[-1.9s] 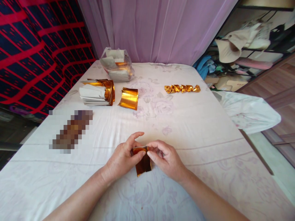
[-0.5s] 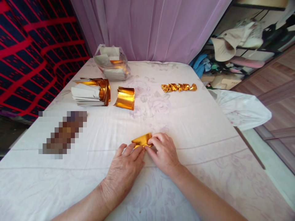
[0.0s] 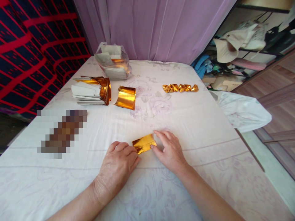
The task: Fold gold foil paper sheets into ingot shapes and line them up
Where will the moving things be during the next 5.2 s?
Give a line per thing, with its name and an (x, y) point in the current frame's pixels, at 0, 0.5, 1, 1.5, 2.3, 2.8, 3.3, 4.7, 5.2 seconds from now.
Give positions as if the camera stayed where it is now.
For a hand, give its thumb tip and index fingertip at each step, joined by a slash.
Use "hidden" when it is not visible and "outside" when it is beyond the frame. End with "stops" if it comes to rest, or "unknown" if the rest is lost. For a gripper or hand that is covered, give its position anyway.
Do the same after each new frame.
gold foil paper sheet: (145, 144) (143, 147) (145, 148) (144, 147) (144, 149) (144, 148) (145, 147) (148, 152) (144, 149)
left hand: (138, 156)/(137, 157) (134, 149)/(132, 139) (133, 152)/(137, 142) (134, 152)/(140, 152) (143, 175)/(141, 153) (144, 164)/(141, 153) (142, 158)/(138, 148) (143, 164)/(144, 158) (145, 169)/(140, 151)
right hand: (154, 143)/(152, 133) (155, 143)/(154, 143) (164, 151)/(155, 150) (161, 152)/(149, 150) (150, 164)/(149, 153) (155, 146)/(151, 143) (156, 147)/(153, 149) (156, 145)/(151, 139) (161, 147)/(151, 147)

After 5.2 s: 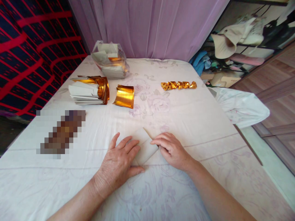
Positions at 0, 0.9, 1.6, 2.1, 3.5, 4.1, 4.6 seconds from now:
gold foil paper sheet: (143, 147) (142, 144) (147, 145) (149, 150) (150, 154) (146, 152) (147, 156)
left hand: (145, 166)/(140, 149) (141, 157)/(142, 151) (139, 156)/(144, 152) (139, 154)/(142, 147) (142, 157)/(144, 147) (145, 167)/(141, 138) (131, 153)/(141, 150)
right hand: (161, 145)/(150, 144) (155, 145)/(150, 144) (160, 142)/(150, 140) (157, 146)/(158, 151) (155, 148)/(151, 150) (157, 143)/(153, 144) (162, 145)/(155, 147)

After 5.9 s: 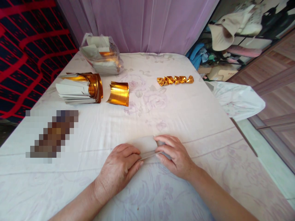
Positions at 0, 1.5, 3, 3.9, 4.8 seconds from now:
left hand: (142, 161)/(142, 160) (141, 157)/(143, 155) (142, 155)/(145, 152) (147, 152)/(143, 152) (136, 156)/(140, 150)
right hand: (158, 153)/(155, 152) (155, 146)/(152, 147) (152, 150)/(152, 147) (159, 148)/(152, 145) (157, 148)/(151, 144)

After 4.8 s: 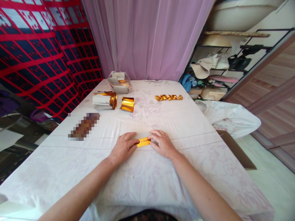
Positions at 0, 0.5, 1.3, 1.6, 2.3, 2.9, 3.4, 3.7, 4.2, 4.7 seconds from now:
left hand: (136, 145)/(139, 142) (136, 145)/(139, 142) (130, 141)/(139, 141) (131, 143)/(139, 142) (138, 151)/(140, 143) (136, 141)/(138, 142) stops
right hand: (152, 143)/(147, 140) (142, 155)/(138, 143) (138, 158)/(136, 146) (137, 163)/(134, 149) (139, 146)/(139, 145) (143, 142)/(141, 145) (143, 143)/(144, 148) stops

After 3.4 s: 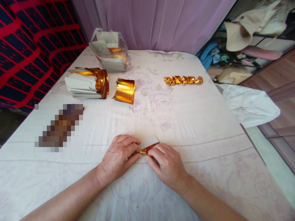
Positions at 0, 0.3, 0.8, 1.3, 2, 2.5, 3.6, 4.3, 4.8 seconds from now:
left hand: (140, 152)/(139, 153) (141, 152)/(139, 152) (140, 152)/(138, 153) (139, 151)/(137, 153) (137, 150)/(137, 149) (137, 150)/(137, 149) (140, 150)/(139, 148) (148, 155)/(145, 152) (144, 152)/(146, 151)
right hand: (149, 153)/(149, 159) (148, 154)/(149, 158) (150, 152)/(151, 158) (150, 151)/(151, 157) (148, 152)/(148, 156) (148, 153)/(148, 156) (150, 154)/(150, 157) (160, 154)/(152, 156) (163, 154)/(152, 148)

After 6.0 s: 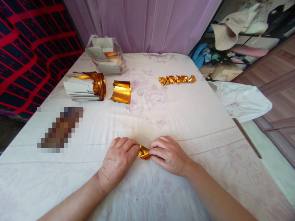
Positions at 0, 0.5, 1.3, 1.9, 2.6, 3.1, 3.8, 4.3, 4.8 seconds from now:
left hand: (138, 149)/(139, 149) (141, 151)/(140, 150) (143, 152)/(139, 151) (143, 152)/(138, 151) (143, 152)/(138, 151) (142, 152)/(138, 151) (137, 152)/(140, 150) (137, 151)/(139, 146) (143, 153)/(141, 152)
right hand: (151, 154)/(149, 155) (152, 150)/(152, 154) (151, 149)/(152, 152) (151, 149)/(151, 150) (149, 151)/(149, 150) (157, 149)/(150, 151) (151, 149)/(149, 152) (148, 154)/(145, 152) (151, 149)/(148, 151)

